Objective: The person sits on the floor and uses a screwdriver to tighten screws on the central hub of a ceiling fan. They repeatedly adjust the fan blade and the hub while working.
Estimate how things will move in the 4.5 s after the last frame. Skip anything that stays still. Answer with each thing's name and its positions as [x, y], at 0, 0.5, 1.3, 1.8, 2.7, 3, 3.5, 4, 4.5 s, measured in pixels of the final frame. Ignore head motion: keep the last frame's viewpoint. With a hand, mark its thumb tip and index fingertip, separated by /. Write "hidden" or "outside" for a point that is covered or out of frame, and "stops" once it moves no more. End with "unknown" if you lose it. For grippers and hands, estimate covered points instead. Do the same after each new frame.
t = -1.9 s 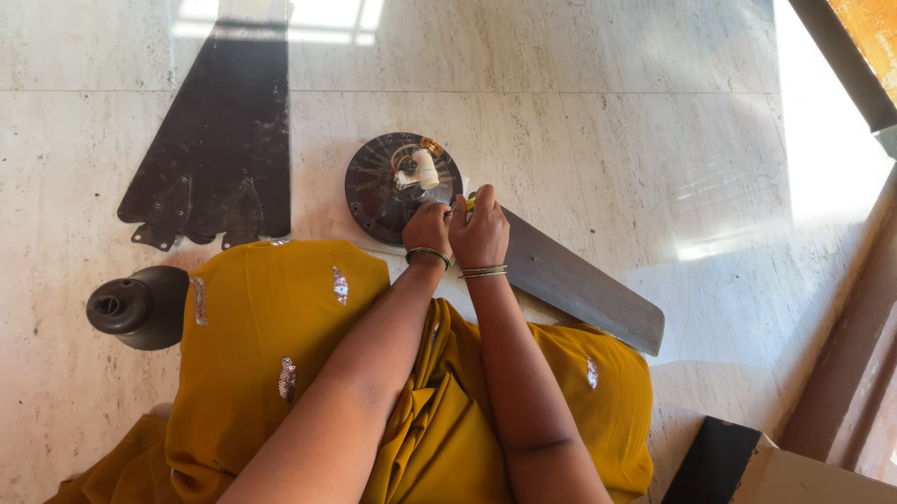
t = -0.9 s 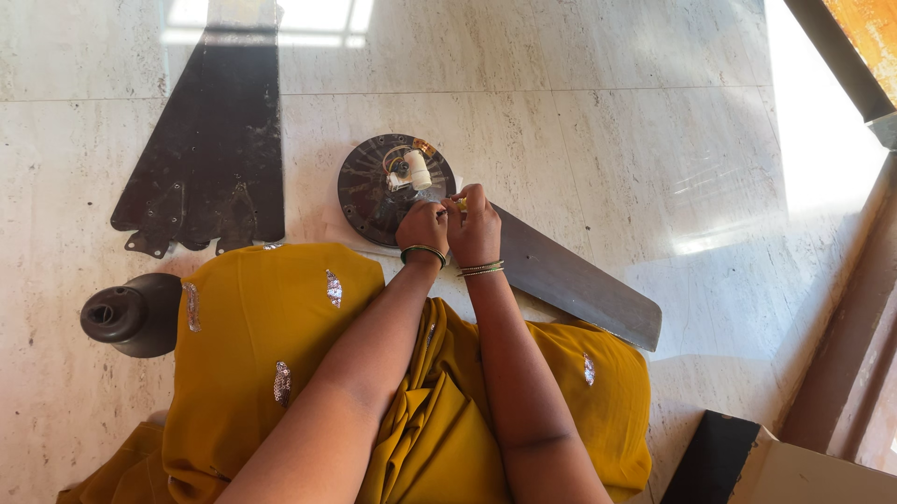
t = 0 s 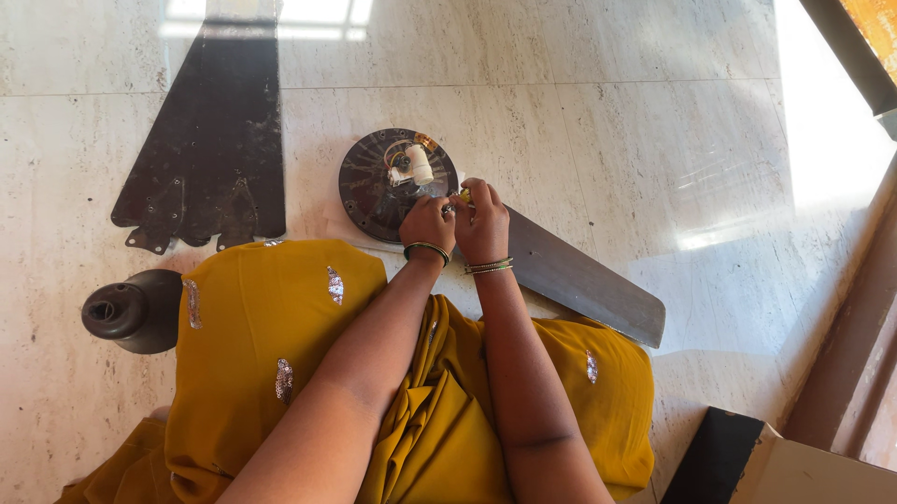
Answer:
right hand: [456, 197]/[464, 186] [453, 197]/[461, 182] [470, 199]/[479, 183] [468, 194]/[478, 179] [470, 197]/[481, 184] [475, 197]/[483, 184] [477, 198]/[487, 187] [481, 201]/[486, 191] [483, 208]/[485, 194]

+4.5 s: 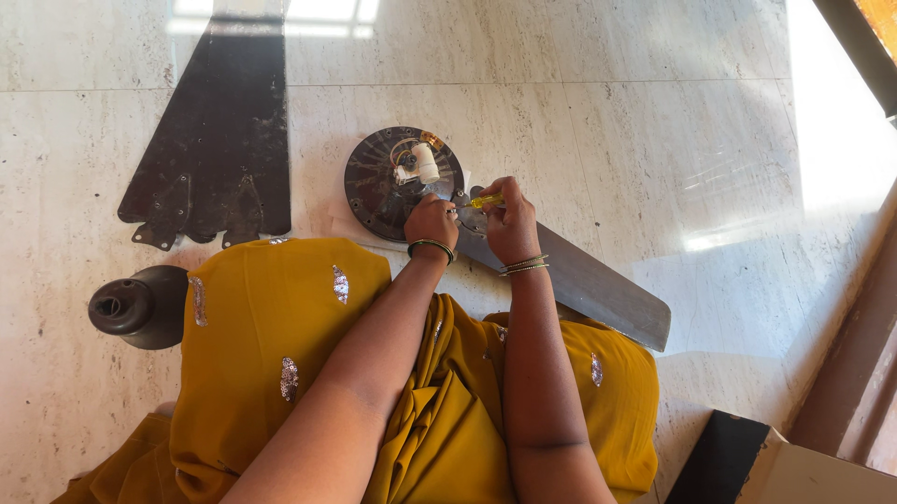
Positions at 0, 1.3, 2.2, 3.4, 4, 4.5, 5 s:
right hand: [489, 205]/[491, 192] [483, 204]/[477, 189] [472, 191]/[489, 189] [510, 194]/[519, 187] [491, 197]/[498, 192] [484, 195]/[497, 191] [473, 192]/[490, 189]

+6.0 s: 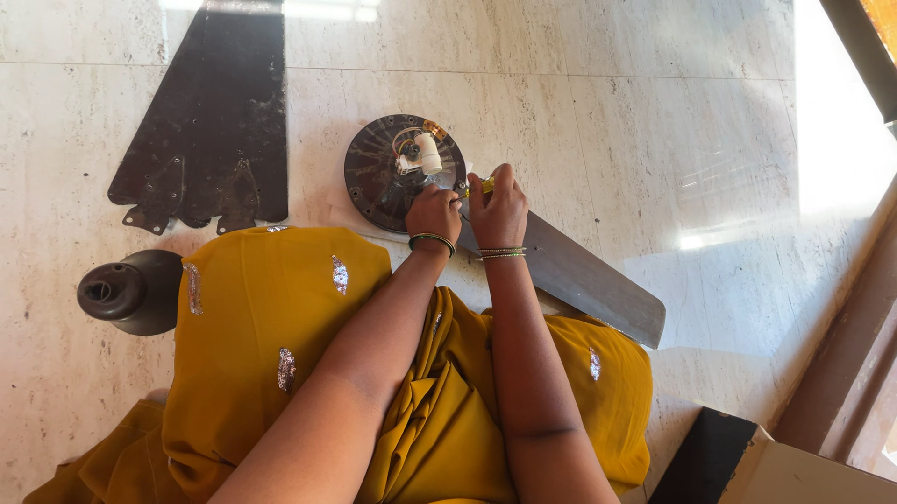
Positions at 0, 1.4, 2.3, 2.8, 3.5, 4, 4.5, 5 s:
yellow-handled screwdriver: [479, 188] [512, 189] hidden hidden hidden hidden hidden [477, 247]
dark brown fan blade: [569, 270] [579, 269] [575, 264] [584, 260] [568, 261] [566, 255] [567, 196] [563, 190]
small dark screw: hidden hidden [527, 126] [558, 134] [615, 149] [571, 174] [532, 196] [495, 216]
left hand: [458, 202]/[456, 197] [464, 175]/[466, 164] [473, 198]/[469, 189] [475, 200]/[473, 192] [458, 197]/[456, 198] [463, 217]/[453, 226] [470, 210]/[468, 217] [481, 209]/[481, 217]
right hand: [472, 175]/[494, 181] [516, 172]/[524, 181] [550, 167]/[546, 140] [532, 155]/[526, 131] [603, 143]/[605, 142] [499, 262]/[495, 260] [498, 243]/[499, 240] [496, 217]/[499, 219]

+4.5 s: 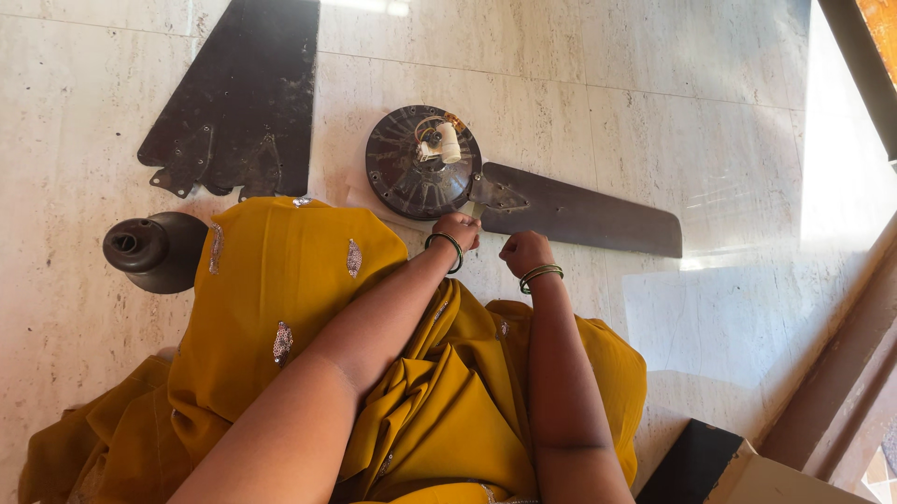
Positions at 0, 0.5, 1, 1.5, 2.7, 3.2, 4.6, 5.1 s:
dark brown fan blade: [576, 216] [573, 210] [579, 224] [594, 231] [598, 241] [585, 257] [577, 251] [578, 252]
small dark screw: [542, 212] [505, 228] [472, 201] hidden hidden hidden hidden hidden
left hand: [481, 221]/[479, 227] [492, 220]/[491, 228] [491, 225]/[490, 228] [494, 222]/[492, 228] [485, 227]/[487, 210] [478, 230]/[478, 210] [467, 205]/[468, 200] [466, 205]/[470, 200]
right hand: [505, 255]/[507, 252] [506, 230]/[508, 232] [481, 203]/[479, 198] [477, 202]/[478, 197] [474, 200]/[474, 194] [474, 198]/[473, 192] [476, 200]/[479, 198] [475, 201]/[480, 200]

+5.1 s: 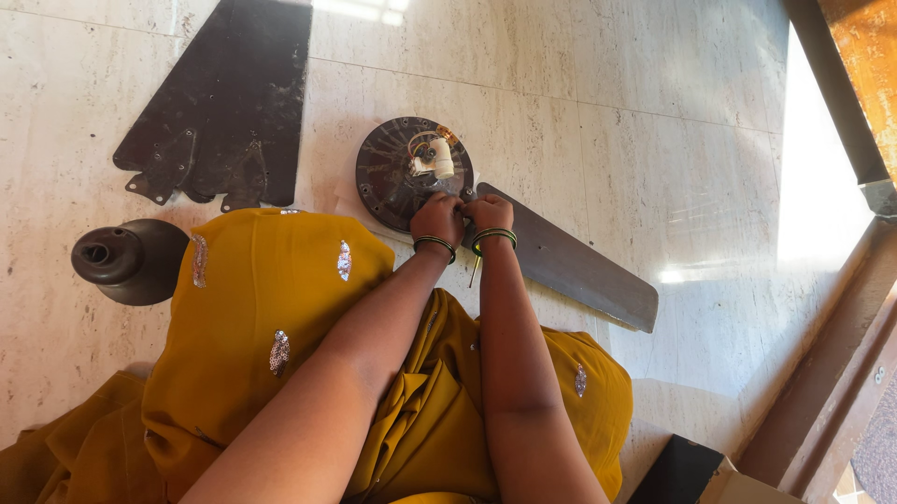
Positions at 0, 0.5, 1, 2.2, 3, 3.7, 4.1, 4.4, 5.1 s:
yellow-handled screwdriver: [478, 256] [486, 239] [501, 205] [475, 191] [490, 189] [487, 193] [483, 191] [480, 190] [492, 196]
right hand: [465, 207]/[470, 206] [509, 221]/[514, 204] [515, 204]/[524, 195] [478, 194]/[478, 179] [489, 190]/[496, 174] [481, 187]/[492, 183] [471, 181]/[483, 179] [480, 187]/[485, 176] [485, 192]/[496, 186]

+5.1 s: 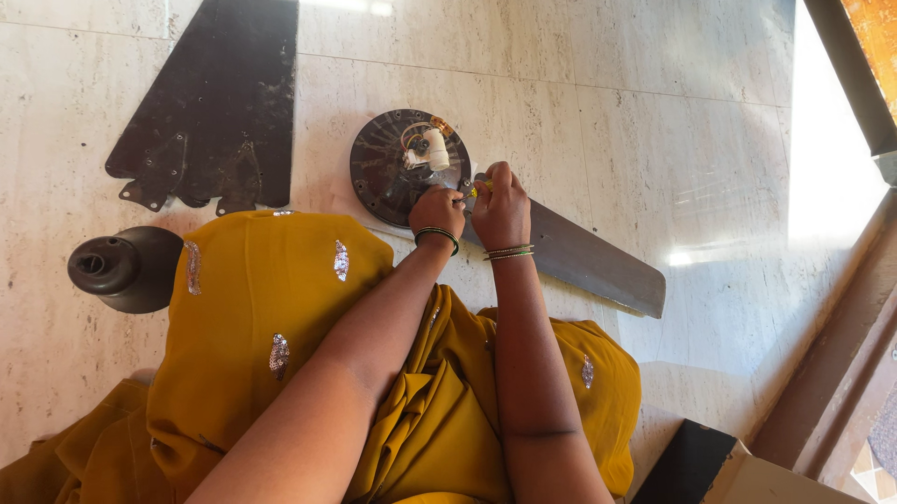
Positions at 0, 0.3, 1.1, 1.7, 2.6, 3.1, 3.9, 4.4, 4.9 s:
right hand: [480, 183]/[491, 176] [479, 183]/[491, 176] [482, 180]/[496, 178] [487, 178]/[505, 180] [477, 176]/[493, 174] [477, 188]/[485, 175] [480, 187]/[496, 181] [485, 193]/[502, 195] [481, 178]/[494, 183]

